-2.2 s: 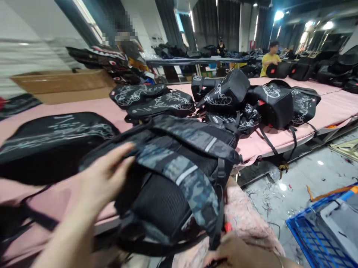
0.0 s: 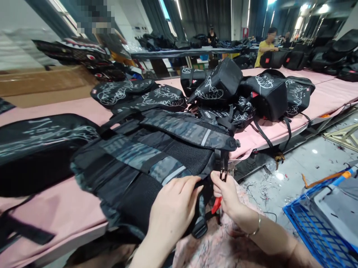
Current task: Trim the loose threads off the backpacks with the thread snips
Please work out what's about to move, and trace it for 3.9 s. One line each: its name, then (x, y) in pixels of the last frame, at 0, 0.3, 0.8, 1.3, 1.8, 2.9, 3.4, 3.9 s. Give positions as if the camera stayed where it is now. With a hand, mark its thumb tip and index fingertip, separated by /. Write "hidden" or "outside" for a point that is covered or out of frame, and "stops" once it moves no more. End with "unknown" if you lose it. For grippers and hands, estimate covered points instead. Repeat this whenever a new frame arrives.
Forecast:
red-handled thread snips: (222, 182) (221, 185) (200, 221) (217, 184) (213, 179) (222, 224) (225, 196) (237, 191)
left hand: (201, 188)/(201, 181) (192, 190)/(197, 180) (184, 187)/(182, 182) (188, 189)/(184, 187) (193, 192)/(190, 189) (195, 214)/(195, 208) (193, 207)/(191, 210) (196, 204)/(195, 212)
right hand: (210, 175)/(212, 179) (203, 183)/(203, 186) (195, 210)/(188, 215) (214, 192)/(212, 180) (214, 181)/(212, 179) (210, 207)/(201, 213) (205, 203)/(205, 191) (220, 202)/(223, 184)

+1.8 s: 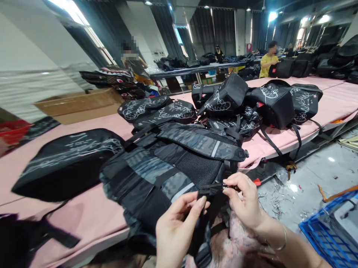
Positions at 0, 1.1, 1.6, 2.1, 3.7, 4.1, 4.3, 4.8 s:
red-handled thread snips: (224, 187) (233, 233) (235, 204) (247, 200) (230, 191) (228, 196) (227, 210) (239, 187)
left hand: (206, 200)/(203, 197) (208, 221)/(208, 216) (205, 214)/(204, 218) (208, 211)/(208, 220) unknown
right hand: (225, 189)/(223, 188) (221, 215)/(214, 221) (217, 211)/(217, 199) (231, 210)/(233, 193) (218, 192)/(218, 189) (217, 197)/(219, 195) (218, 201)/(216, 195) (227, 181)/(230, 182)

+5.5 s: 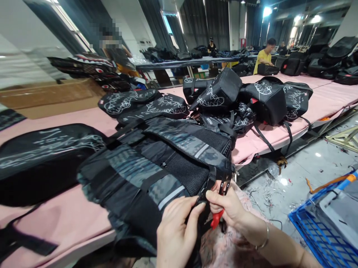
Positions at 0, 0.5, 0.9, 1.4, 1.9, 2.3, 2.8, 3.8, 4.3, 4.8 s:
black backpack with camouflage straps: (157, 175) (158, 174) (160, 176) (159, 176) (162, 176) (164, 173) stops
red-handled thread snips: (223, 194) (218, 201) (230, 188) (214, 190) (224, 186) (195, 199) (195, 191) (200, 194) (195, 193) (191, 195)
left hand: (200, 207)/(202, 202) (205, 203)/(203, 190) (195, 203)/(198, 191) (197, 204)/(200, 194) (179, 209)/(173, 198) (166, 209)/(169, 201) (169, 210)/(174, 201) (170, 210)/(169, 203) (161, 212)/(163, 207) (163, 212)/(164, 210)
right hand: (206, 195)/(215, 197) (198, 214)/(209, 208) (225, 191)/(222, 186) (216, 191)/(214, 191) (217, 190)/(216, 184) (200, 203)/(197, 197) (197, 195)/(194, 194) (189, 201)/(191, 196) (196, 197)/(190, 192) (194, 195)/(189, 194)

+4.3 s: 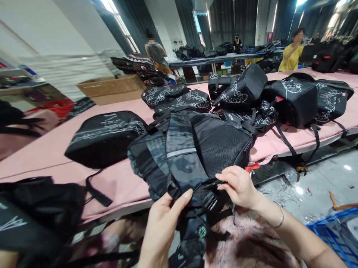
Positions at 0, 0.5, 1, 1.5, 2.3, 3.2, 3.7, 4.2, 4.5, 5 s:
black backpack with camouflage straps: (191, 158) (192, 159) (195, 160) (195, 164) (196, 162) (196, 163) (192, 162) stops
red-handled thread snips: (219, 181) (216, 182) (238, 168) (245, 179) (216, 210) (214, 216) (224, 214) (213, 228) (218, 224) (219, 227)
left hand: (192, 191)/(191, 188) (193, 192)/(192, 191) (199, 191)/(196, 195) outside/(42, 139) (147, 206)/(148, 200) unknown
right hand: (220, 185)/(216, 179) (218, 182)/(214, 181) (236, 171)/(235, 167) (242, 179)/(240, 175) (218, 207)/(205, 195) (216, 211)/(202, 202) (222, 222)/(219, 212) (212, 236)/(210, 231) (217, 235)/(216, 223) (219, 237)/(217, 230)

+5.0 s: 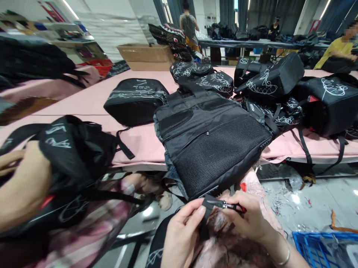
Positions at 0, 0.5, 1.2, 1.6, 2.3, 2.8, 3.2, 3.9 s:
black backpack with camouflage straps: (210, 141) (211, 142) (210, 141) (209, 141) (209, 140) (199, 156) (201, 154) (199, 156)
red-handled thread snips: (227, 205) (238, 197) (231, 204) (230, 203) (255, 187) (265, 146) (252, 143) (255, 156)
left hand: (206, 209)/(206, 202) (225, 213)/(227, 209) (214, 208)/(214, 206) (216, 210)/(218, 209) (208, 184)/(215, 165) (179, 193)/(187, 183) (212, 134)/(212, 135) (208, 133)/(206, 139)
right hand: (225, 214)/(225, 208) (225, 200)/(230, 207) (228, 213)/(225, 202) (227, 212)/(224, 202) (248, 186)/(248, 184) (255, 143)/(255, 145) (225, 123)/(227, 128) (221, 144)/(223, 144)

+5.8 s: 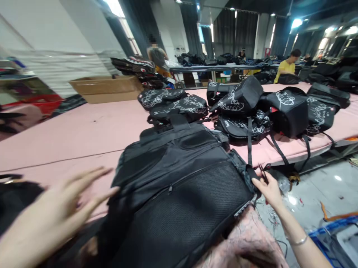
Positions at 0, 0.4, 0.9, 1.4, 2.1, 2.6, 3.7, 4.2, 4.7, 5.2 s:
black backpack with camouflage straps: (179, 190) (167, 192) (178, 185) (168, 200) (165, 205) (165, 204) (167, 204) (164, 206) (170, 196) (175, 187)
red-handled thread snips: (264, 176) (255, 195) (255, 183) (254, 196) (226, 230) (227, 229) (230, 218) (224, 228) (234, 228) (253, 207)
left hand: (134, 186)/(134, 170) (236, 190)/(236, 179) unknown
right hand: (254, 180)/(256, 178) (247, 196)/(245, 192) (247, 187)/(249, 183) (252, 201)/(249, 192) (227, 239)/(223, 231) (229, 241)/(225, 230) (223, 225)/(222, 219) (226, 238)/(222, 228) (236, 240)/(232, 227) (249, 207)/(250, 203)

